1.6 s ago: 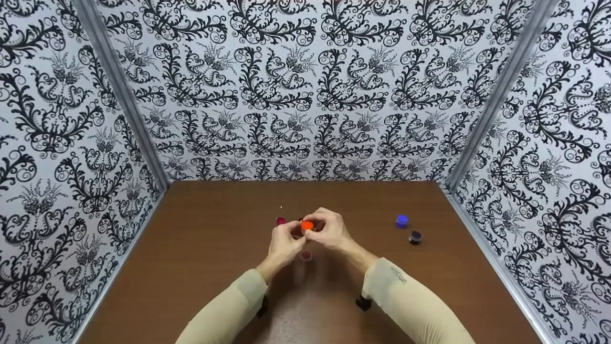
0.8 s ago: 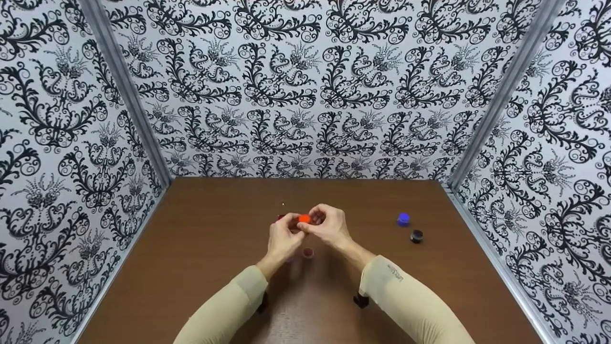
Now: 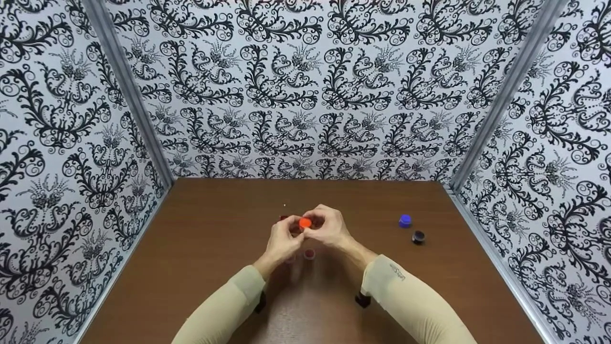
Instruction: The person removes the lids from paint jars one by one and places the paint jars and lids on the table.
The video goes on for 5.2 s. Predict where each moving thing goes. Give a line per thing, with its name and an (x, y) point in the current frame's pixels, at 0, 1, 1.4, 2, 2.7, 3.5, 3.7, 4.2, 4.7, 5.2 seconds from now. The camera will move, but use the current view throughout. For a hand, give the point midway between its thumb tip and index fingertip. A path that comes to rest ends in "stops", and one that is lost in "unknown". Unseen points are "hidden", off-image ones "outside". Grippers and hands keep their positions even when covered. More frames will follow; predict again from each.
orange paint jar: (305, 226) (310, 228) (313, 227) (313, 223) (321, 212) (327, 217) (329, 218) stops
orange jar lid: (305, 223) (311, 224) (316, 224) (326, 221) (333, 229) (331, 246) (331, 249) (330, 253) (327, 254) hidden
left hand: (309, 231) (314, 233) (319, 234) (319, 227) (327, 218) (332, 222) (331, 225) (331, 228) stops
right hand: (305, 228) (310, 229) (315, 227) (326, 223) (333, 234) (331, 251) (331, 253) (330, 257) (330, 258) (332, 253)

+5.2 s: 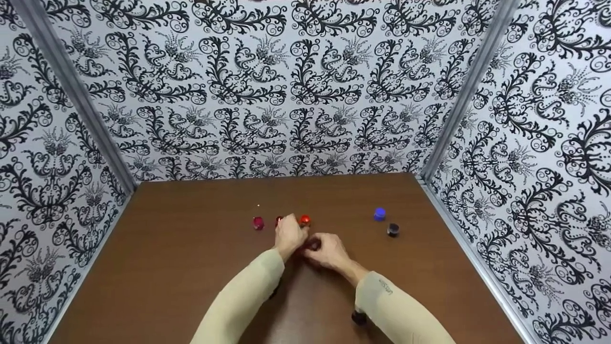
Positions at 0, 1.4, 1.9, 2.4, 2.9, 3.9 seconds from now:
left hand: (305, 230) (325, 256) (334, 263) (336, 263) (337, 261) (332, 250)
right hand: (309, 252) (371, 226) (392, 225) (394, 231) (394, 232) (384, 230)

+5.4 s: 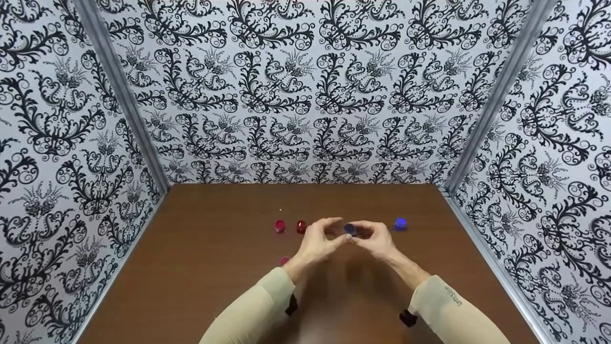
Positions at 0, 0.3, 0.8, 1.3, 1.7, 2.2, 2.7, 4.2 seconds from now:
black paint jar: (351, 232) (347, 231) (344, 231) (341, 228) (338, 230) stops
black jar lid: (349, 228) (344, 227) (341, 227) (338, 225) (335, 227) stops
right hand: (350, 236) (346, 235) (339, 237) (338, 233) (335, 235) (334, 237) stops

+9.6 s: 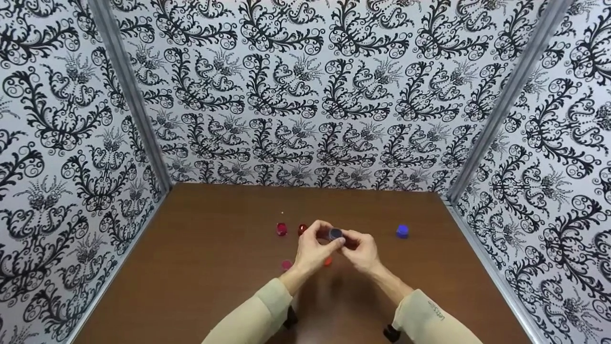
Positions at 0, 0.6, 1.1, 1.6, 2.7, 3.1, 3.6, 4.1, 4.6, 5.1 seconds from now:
black paint jar: (338, 236) (338, 235) (337, 236) (337, 237) (344, 235) (348, 230) (353, 226) stops
black jar lid: (335, 233) (335, 233) (335, 233) (334, 234) (333, 233) (333, 234) (338, 243) (343, 249) (346, 255) (347, 259)
left hand: (341, 238) (341, 237) (341, 236) (340, 238) (339, 238) (338, 239) (343, 247) (348, 255) (351, 263) (351, 265)
right hand: (337, 242) (336, 241) (335, 242) (335, 243) (342, 241) (348, 236) (352, 230) stops

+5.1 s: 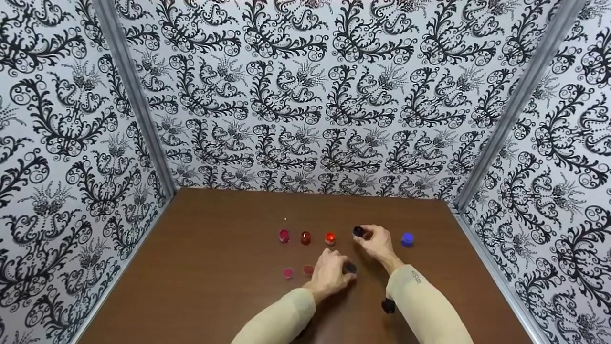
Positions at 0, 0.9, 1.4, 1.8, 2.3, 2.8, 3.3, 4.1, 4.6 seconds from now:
right hand: (359, 237) (360, 240) (357, 241) (356, 241) (358, 240) (366, 238) (383, 236) (410, 241) (412, 244)

